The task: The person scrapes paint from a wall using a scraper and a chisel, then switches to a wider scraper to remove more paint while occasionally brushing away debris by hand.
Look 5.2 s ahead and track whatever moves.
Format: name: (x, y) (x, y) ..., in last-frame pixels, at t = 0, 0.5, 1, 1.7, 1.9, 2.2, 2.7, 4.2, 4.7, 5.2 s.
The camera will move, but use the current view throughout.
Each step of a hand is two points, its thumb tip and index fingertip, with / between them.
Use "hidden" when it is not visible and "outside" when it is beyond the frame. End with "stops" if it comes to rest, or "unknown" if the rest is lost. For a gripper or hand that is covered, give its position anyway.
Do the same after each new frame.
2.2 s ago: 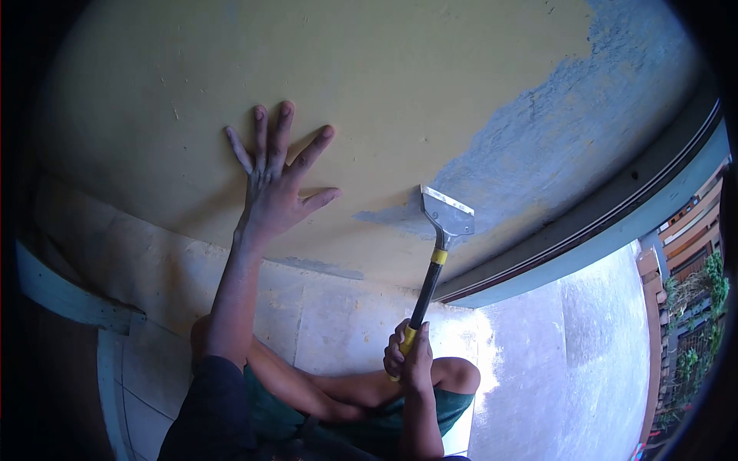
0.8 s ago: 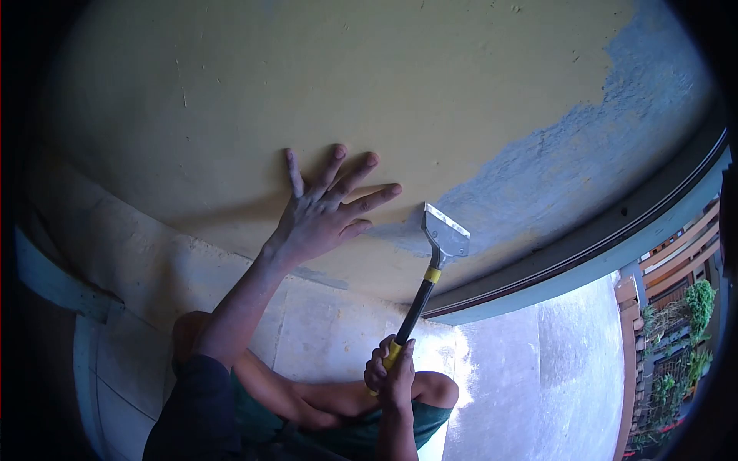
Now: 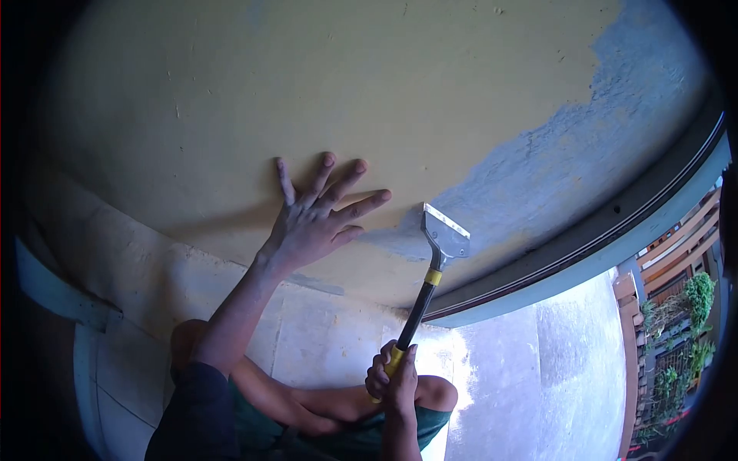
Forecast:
metal scraper with black and yellow handle: (432, 278) (435, 275) (433, 276) (440, 274) (447, 268) (448, 272) (460, 265) (474, 264) (474, 261) (472, 257)
right hand: (417, 344)/(384, 359) (419, 342)/(386, 356) (416, 343)/(385, 356) (423, 341)/(389, 356) (430, 341)/(396, 357) (430, 341)/(396, 355) (441, 340)/(406, 354) (456, 343)/(420, 358) stops

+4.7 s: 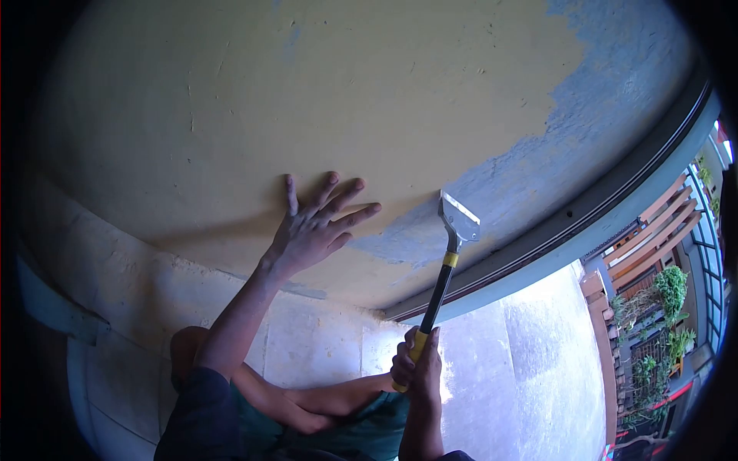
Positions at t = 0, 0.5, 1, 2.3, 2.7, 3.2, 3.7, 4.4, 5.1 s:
metal scraper with black and yellow handle: (450, 259) (448, 256) (444, 263) (447, 253) (444, 255) (435, 261) (436, 262) (449, 248) (427, 266)
right hand: (439, 327)/(410, 343) (436, 325)/(407, 342) (437, 328)/(407, 344) (436, 323)/(405, 340) (434, 325)/(404, 342) (425, 328)/(396, 345) (427, 327)/(396, 343) (435, 326)/(402, 340) (419, 334)/(389, 350)

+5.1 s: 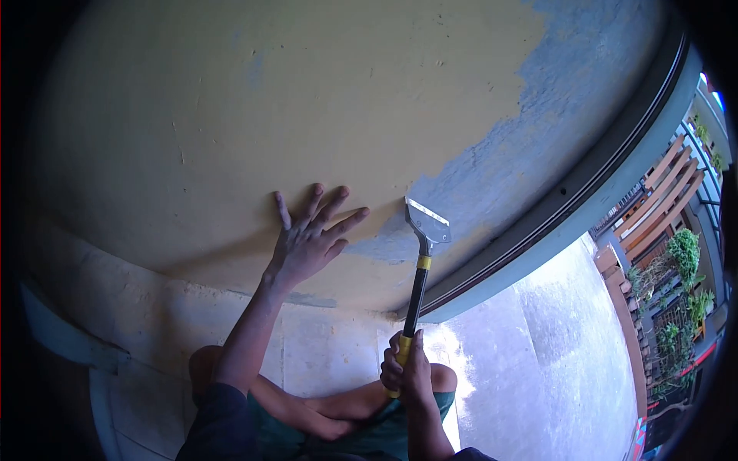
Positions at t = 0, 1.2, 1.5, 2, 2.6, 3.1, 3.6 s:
metal scraper with black and yellow handle: (423, 263) (441, 250) (455, 241) (437, 254) (453, 244) (453, 247) (457, 236)
right hand: (422, 330)/(395, 349) (435, 323)/(406, 341) (449, 314)/(419, 334) (438, 322)/(410, 342) (451, 317)/(423, 336) (449, 320)/(419, 339) (452, 315)/(420, 334)

